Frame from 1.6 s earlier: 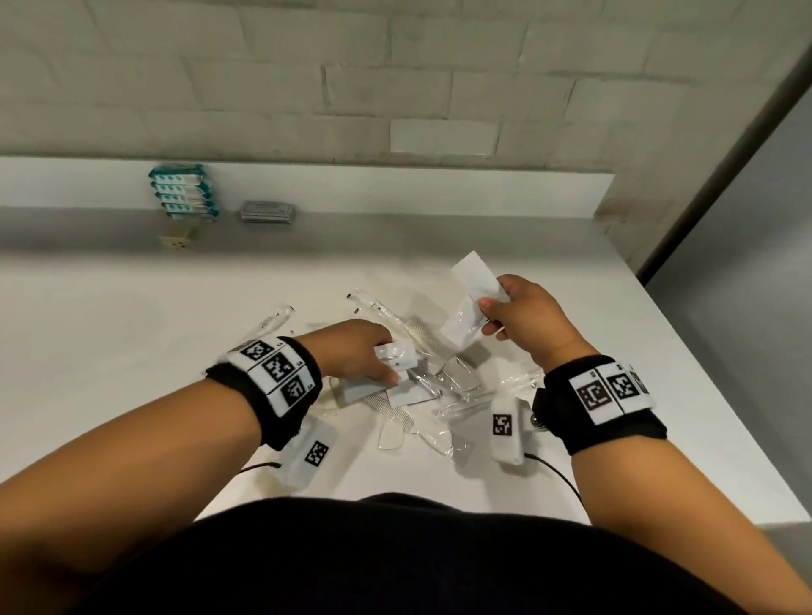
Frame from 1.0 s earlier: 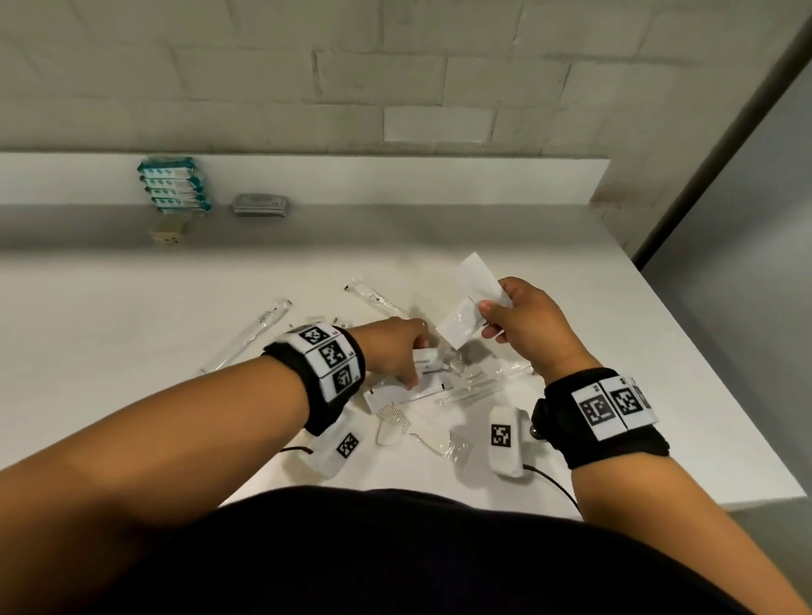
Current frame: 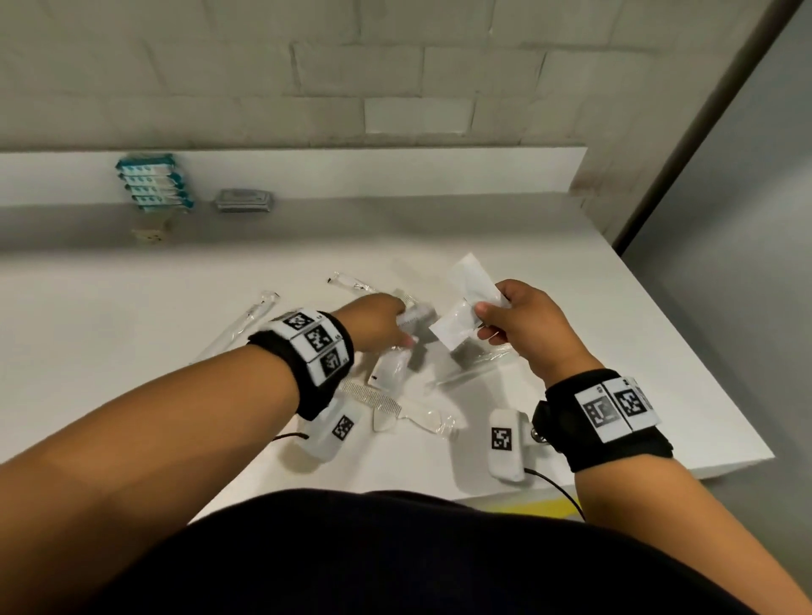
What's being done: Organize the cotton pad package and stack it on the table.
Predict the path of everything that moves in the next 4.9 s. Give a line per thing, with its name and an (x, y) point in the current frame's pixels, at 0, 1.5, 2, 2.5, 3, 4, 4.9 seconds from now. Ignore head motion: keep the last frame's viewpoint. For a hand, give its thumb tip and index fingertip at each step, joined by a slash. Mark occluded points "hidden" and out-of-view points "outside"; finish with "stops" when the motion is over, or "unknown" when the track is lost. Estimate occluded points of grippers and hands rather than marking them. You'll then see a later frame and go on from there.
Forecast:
bunch of white cotton pad packets: (466, 302) (292, 253) (280, 262) (249, 262) (281, 258) (299, 261) (295, 269)
left hand: (414, 341)/(401, 331) (302, 279)/(305, 248) (298, 276)/(298, 259) (259, 241)/(278, 256) (283, 262)/(275, 254) (299, 263)/(308, 260) (290, 271)/(304, 266)
right hand: (480, 306)/(478, 304) (356, 212)/(366, 178) (317, 295)/(332, 300) (325, 254)/(295, 248) (303, 263)/(293, 258) (307, 245)/(295, 248) (312, 250)/(308, 251)

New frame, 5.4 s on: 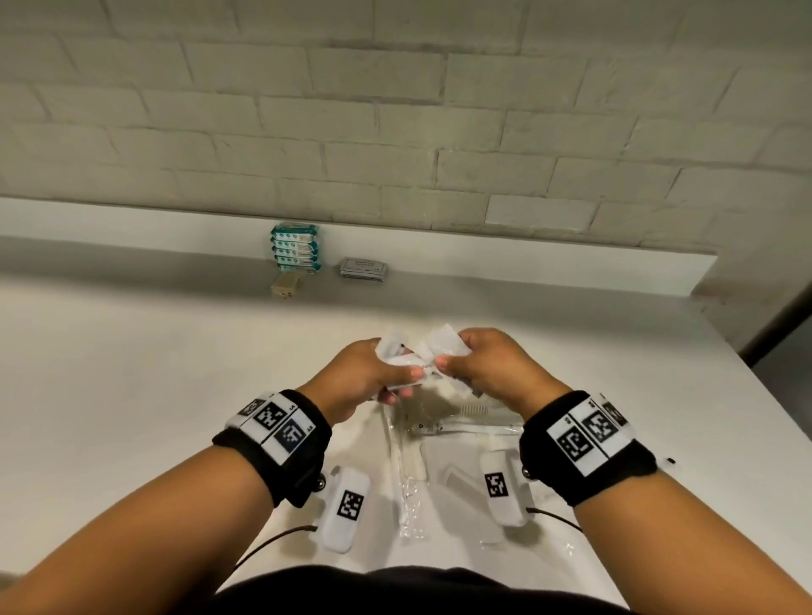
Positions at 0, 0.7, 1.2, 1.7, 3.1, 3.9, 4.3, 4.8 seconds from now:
bunch of white cotton pad packets: (422, 354) (473, 352) (421, 342) (391, 356) (384, 366) (361, 338) (353, 295) (359, 288)
left hand: (422, 374)/(415, 365) (393, 383)/(406, 347) (387, 310)/(391, 312) (398, 334)/(413, 329) (372, 389)/(366, 353) (358, 355)/(352, 338) (349, 308)/(351, 294) (355, 302)/(351, 292)
right hand: (435, 364)/(442, 367) (468, 343)/(463, 341) (416, 337)/(419, 318) (369, 388)/(397, 279) (394, 368)/(400, 364) (362, 355)/(369, 338) (355, 310)/(362, 302) (355, 298)/(363, 290)

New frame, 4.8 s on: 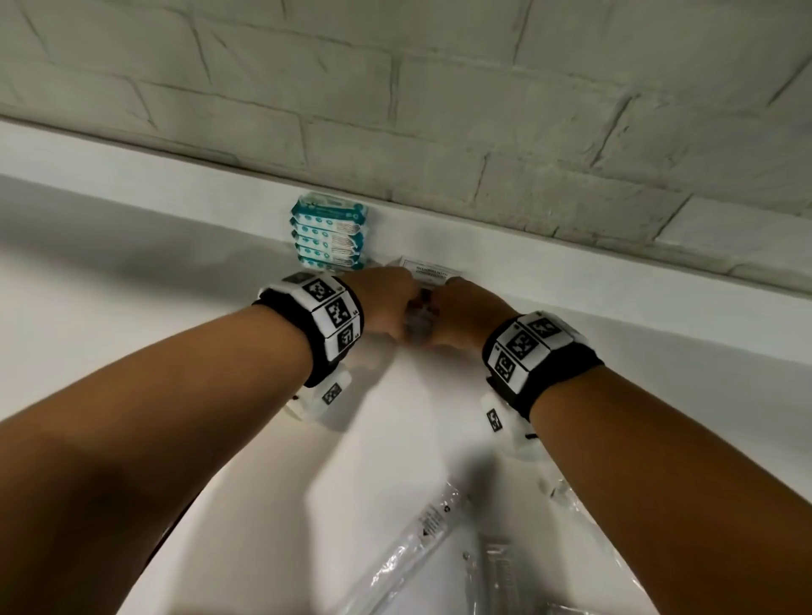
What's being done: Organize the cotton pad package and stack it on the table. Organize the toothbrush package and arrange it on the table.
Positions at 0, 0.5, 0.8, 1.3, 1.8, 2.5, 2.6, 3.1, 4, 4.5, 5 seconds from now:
toothbrush in clear wrapper: (406, 554) (406, 554) (406, 554) (406, 554) (406, 554) (418, 506) (418, 515) (504, 597) (658, 521) (610, 541) (546, 386)
toothbrush in clear wrapper: (473, 583) (473, 583) (473, 583) (473, 583) (473, 583) (473, 583) (473, 583) (460, 602) (599, 475) (584, 524) (566, 390)
toothbrush in clear wrapper: hidden hidden hidden hidden hidden outside outside outside outside outside (764, 460)
left hand: (414, 343)/(407, 322) (428, 333)/(423, 316) (422, 329)/(413, 312) (408, 333)/(413, 319) (410, 353)/(412, 300) (388, 594)/(381, 532) (374, 609)/(374, 563) outside (646, 587)/(631, 525) outside/(596, 564) (591, 411)/(546, 350)
right hand: (413, 333)/(424, 313) (423, 330)/(432, 317) (423, 339)/(432, 316) (429, 334)/(431, 319) (468, 382)/(489, 332) outside outside outside outside outside (704, 427)/(735, 386)

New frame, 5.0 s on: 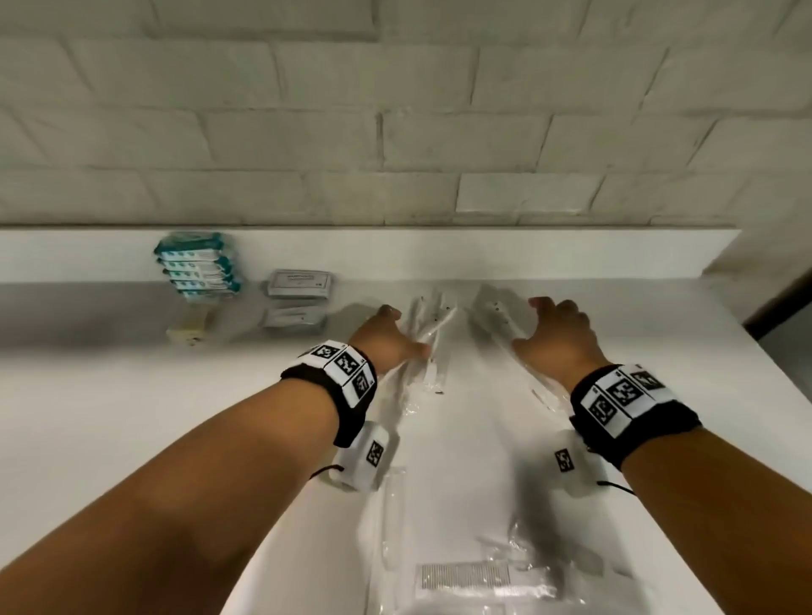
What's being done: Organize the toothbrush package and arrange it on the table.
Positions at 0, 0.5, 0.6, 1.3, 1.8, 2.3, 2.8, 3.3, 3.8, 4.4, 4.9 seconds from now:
toothbrush in clear wrapper: (414, 345) (371, 346) (369, 347) (368, 314) (370, 336) (357, 305) (364, 306) (367, 325) (362, 301) (368, 304) (368, 304)
toothbrush in clear wrapper: (438, 346) (413, 354) (425, 353) (420, 341) (422, 342) (383, 319) (389, 330) (389, 330) (389, 330) (389, 312) (389, 301)
toothbrush in clear wrapper: (511, 342) (439, 311) (439, 311) (439, 311) (439, 311) (439, 311) (437, 346) (437, 367) (399, 287) (400, 327) (407, 304)
toothbrush in clear wrapper: (519, 340) (456, 319) (456, 319) (456, 319) (456, 319) (456, 319) (456, 319) (456, 319) (456, 319) (456, 319) (508, 327)
toothbrush in clear wrapper: (530, 356) (494, 333) (494, 333) (494, 333) (494, 333) (494, 333) (494, 333) (494, 333) (494, 333) (494, 333) hidden
left hand: (433, 351)/(401, 315) (365, 352)/(366, 343) (361, 360)/(370, 340) (386, 366)/(368, 334) (355, 352)/(352, 326) (358, 353)/(361, 341) (368, 342)/(370, 310) (353, 336)/(350, 303) (357, 350)/(366, 298) (401, 360)/(395, 315) (420, 359)/(410, 313)
right hand: (514, 339)/(534, 305) (427, 360)/(402, 351) (440, 355)/(414, 351) (407, 370)/(434, 338) (409, 358)/(433, 340) (400, 353)/(385, 323) (441, 303)/(415, 286) (465, 341)/(447, 339) (445, 298)/(434, 296) (409, 339)/(402, 311) (513, 316)/(536, 324)

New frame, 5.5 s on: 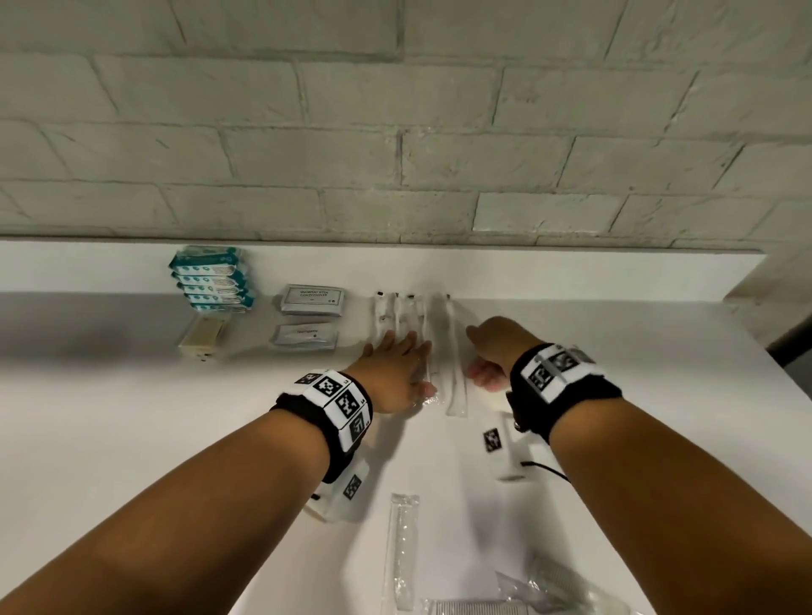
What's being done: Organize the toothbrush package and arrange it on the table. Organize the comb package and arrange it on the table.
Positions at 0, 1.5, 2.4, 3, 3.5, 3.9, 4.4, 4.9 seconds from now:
toothbrush in clear wrapper: (454, 355) (442, 331) stops
toothbrush in clear wrapper: hidden (506, 339) (482, 329) (467, 340) (462, 333) stops
comb in clear wrapper: (402, 553) (402, 553) (402, 553) (402, 553) (402, 553) (396, 584) (385, 564) outside
comb in clear wrapper: (480, 607) (480, 607) (480, 607) (480, 607) (480, 607) (480, 607) (480, 607) outside
comb in clear wrapper: (571, 583) (571, 583) (571, 583) (571, 583) (571, 583) (571, 583) (568, 589) (601, 569)
comb in clear wrapper: hidden hidden hidden hidden outside outside outside (584, 589)
left hand: (434, 386)/(428, 339) (468, 396)/(463, 348) (463, 393)/(462, 347) (464, 394)/(462, 346) (428, 423)/(440, 372) (390, 603)/(427, 569) outside outside
right hand: (469, 331)/(469, 356) (518, 362)/(520, 357) (502, 357)/(502, 344) (467, 354)/(473, 327) (562, 388)/(553, 370) outside outside outside

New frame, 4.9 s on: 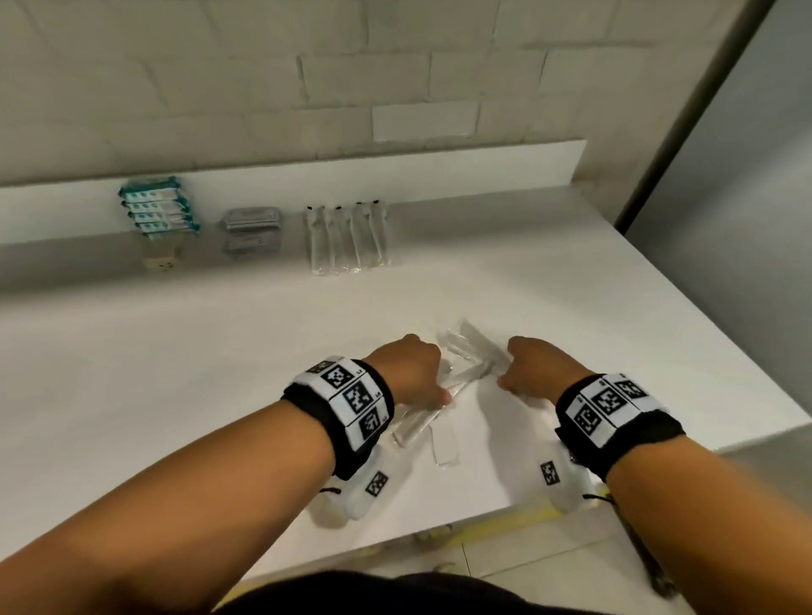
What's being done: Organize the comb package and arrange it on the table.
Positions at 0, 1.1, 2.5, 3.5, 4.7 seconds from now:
comb in clear wrapper: (425, 412) (411, 340) (453, 282) (432, 244) (436, 246)
comb in clear wrapper: (458, 378) (422, 329) (480, 267) (459, 227) (468, 228)
comb in clear wrapper: (486, 345) (451, 331) (515, 216) hidden (554, 256)
comb in clear wrapper: (473, 353) (458, 348) (548, 273) stops
comb in clear wrapper: (443, 434) (460, 355) (584, 293) stops
left hand: (448, 395)/(429, 373) (414, 357)/(396, 341) (477, 235)/(486, 245) (460, 255)/(447, 220) (459, 231)/(445, 203)
right hand: (505, 377)/(509, 363) (478, 370)/(473, 357) (520, 214)/(514, 211) (476, 243)/(469, 238) (513, 206)/(511, 202)

